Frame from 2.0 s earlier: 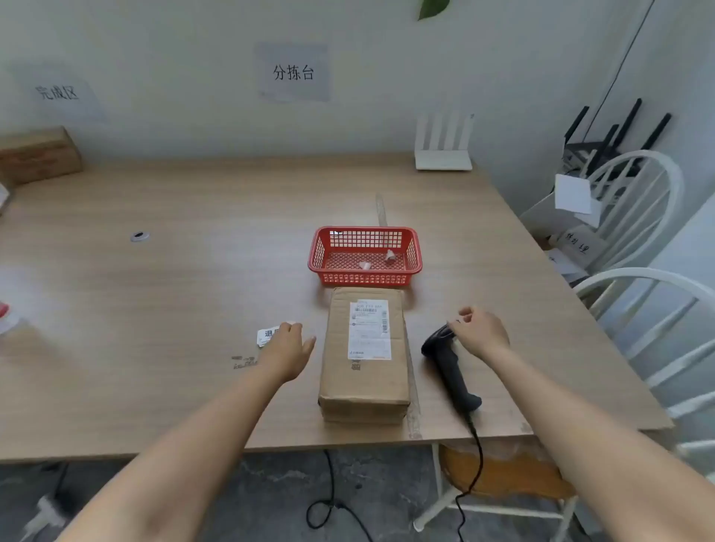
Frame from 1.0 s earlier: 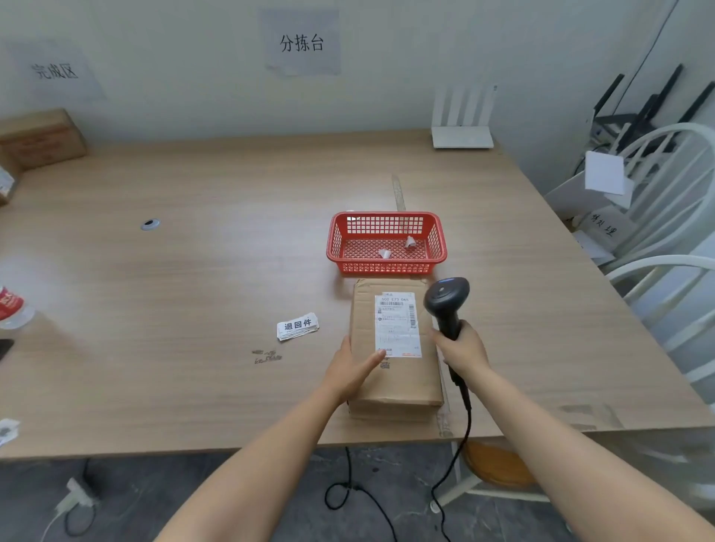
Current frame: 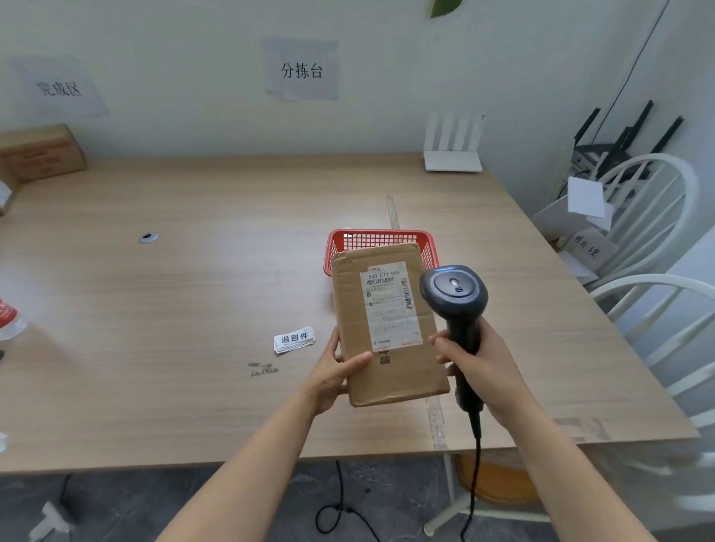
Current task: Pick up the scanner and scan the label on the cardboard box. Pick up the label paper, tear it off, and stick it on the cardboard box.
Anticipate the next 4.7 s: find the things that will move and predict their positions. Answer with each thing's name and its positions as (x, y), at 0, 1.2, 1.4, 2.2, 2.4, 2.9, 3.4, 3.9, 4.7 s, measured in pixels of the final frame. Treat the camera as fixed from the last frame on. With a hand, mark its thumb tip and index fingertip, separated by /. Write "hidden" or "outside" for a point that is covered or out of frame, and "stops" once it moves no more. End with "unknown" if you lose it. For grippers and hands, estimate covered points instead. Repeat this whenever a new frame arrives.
black barcode scanner: (463, 330) (465, 357) (470, 364) (478, 352) (472, 353) (472, 363) (472, 364) (464, 343) (464, 343)
cardboard box with shipping label: (389, 325) (389, 323) (395, 343) (396, 348) stops
left hand: (373, 356)/(359, 323) (375, 344)/(365, 329) (379, 353)/(369, 349) (379, 354)/(365, 340) (379, 355)/(364, 337) (379, 356)/(361, 343) (359, 365)/(346, 361) (282, 351)/(281, 343) (286, 332)/(286, 332)
right hand: (433, 338)/(438, 327) (434, 348)/(437, 346) (437, 358)/(444, 352) (461, 356)/(482, 350) (454, 356)/(482, 348) (455, 369)/(487, 358) (458, 367)/(489, 345) (310, 317)/(307, 316) (304, 332)/(310, 331)

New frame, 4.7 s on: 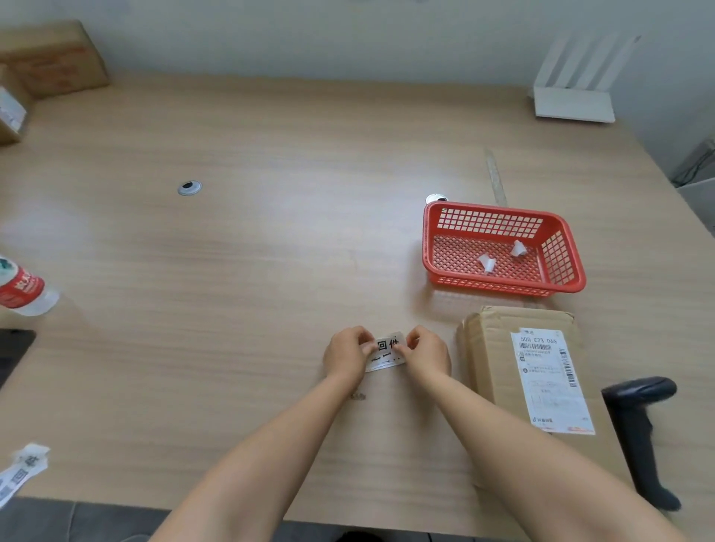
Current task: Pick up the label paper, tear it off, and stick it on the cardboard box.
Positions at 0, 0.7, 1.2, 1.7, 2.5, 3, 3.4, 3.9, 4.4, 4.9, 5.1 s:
white label sticker with black characters: (383, 345) (390, 336) (448, 307) (539, 305) (583, 302) (618, 290) (623, 283) (629, 294) (596, 299) (594, 311) (605, 308)
white sticker backing paper: hidden hidden hidden hidden hidden hidden hidden hidden hidden (538, 298) (521, 286)
left hand: (373, 343)/(372, 341) (378, 330)/(377, 333) (420, 307)/(425, 311) (506, 299)/(517, 305) (551, 293)/(564, 301) (571, 303)/(590, 309) (580, 309)/(599, 312) (586, 309)/(605, 318) (582, 314)/(584, 313) (524, 298)/(541, 309) (493, 286)/(509, 296)
right hand: (396, 345)/(404, 346) (405, 336)/(404, 338) (465, 307)/(464, 320) (566, 301)/(564, 319) (599, 308)/(612, 296) (579, 314)/(587, 310) (594, 319)/(596, 311) (601, 324)/(602, 317) (607, 312)/(594, 314) (631, 309)/(625, 322) (643, 306)/(641, 321)

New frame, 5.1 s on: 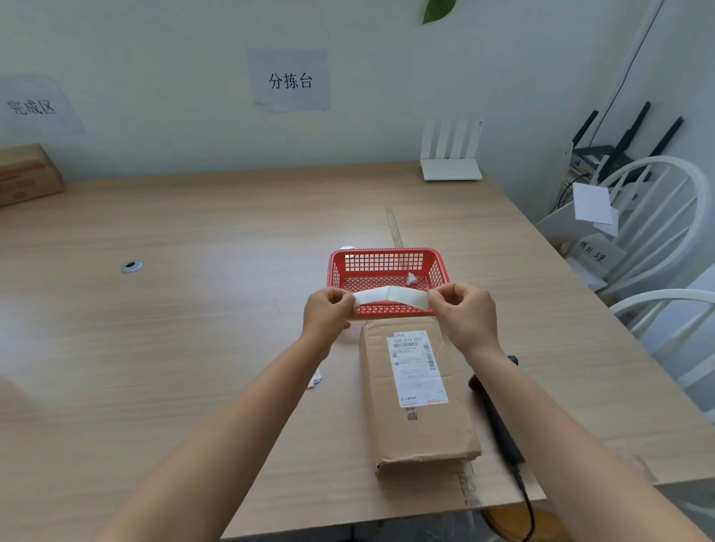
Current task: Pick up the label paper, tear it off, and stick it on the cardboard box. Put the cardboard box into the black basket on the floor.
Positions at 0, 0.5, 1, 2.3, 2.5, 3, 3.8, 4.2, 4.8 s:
cardboard box with shipping label: (417, 393) (417, 393) (417, 393) (417, 393) (417, 393) (417, 393) (417, 393) (417, 393) (423, 374)
white label sticker with black characters: (409, 296) (438, 289) (436, 282) (414, 301) (413, 312) (403, 327) (402, 328) (404, 328) (418, 308)
white sticker backing paper: (371, 295) (362, 275) (381, 296) (381, 296) (381, 296) (381, 296) (381, 296) (381, 296) hidden
left hand: (347, 297)/(354, 301) (364, 283)/(363, 282) (366, 271)/(370, 268) (393, 301)/(396, 303) (395, 311)/(395, 313) (384, 322)/(385, 326) (391, 327)/(374, 318) (397, 339)/(365, 314) (420, 395)/(389, 354)
right hand: (430, 291)/(427, 300) (452, 286)/(451, 292) (451, 281)/(450, 287) (430, 291)/(431, 293) (427, 302)/(426, 305) (410, 319)/(418, 323) (413, 322)/(425, 319) (435, 327)/(445, 322) (443, 383)/(452, 354)

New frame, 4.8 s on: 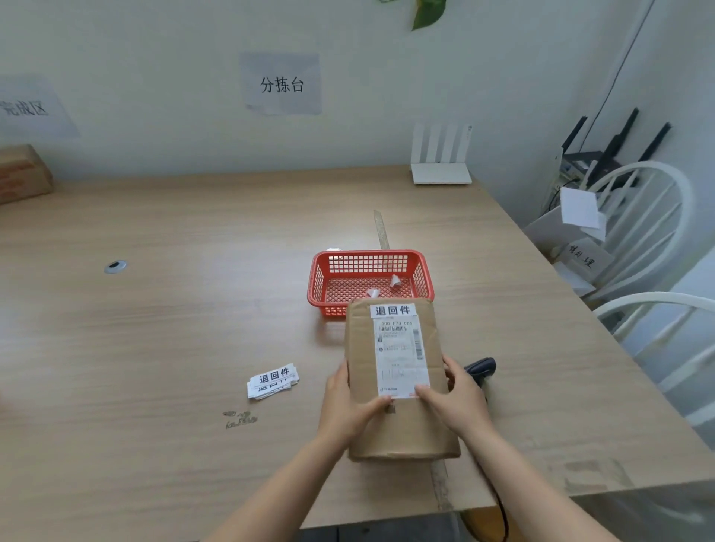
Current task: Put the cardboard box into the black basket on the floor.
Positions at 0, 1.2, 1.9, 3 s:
cardboard box with shipping label: (399, 378) outside outside outside
white label sticker with black characters: (393, 310) outside outside outside
left hand: (392, 398)/(364, 356) outside outside outside
right hand: (416, 387)/(427, 357) outside outside outside

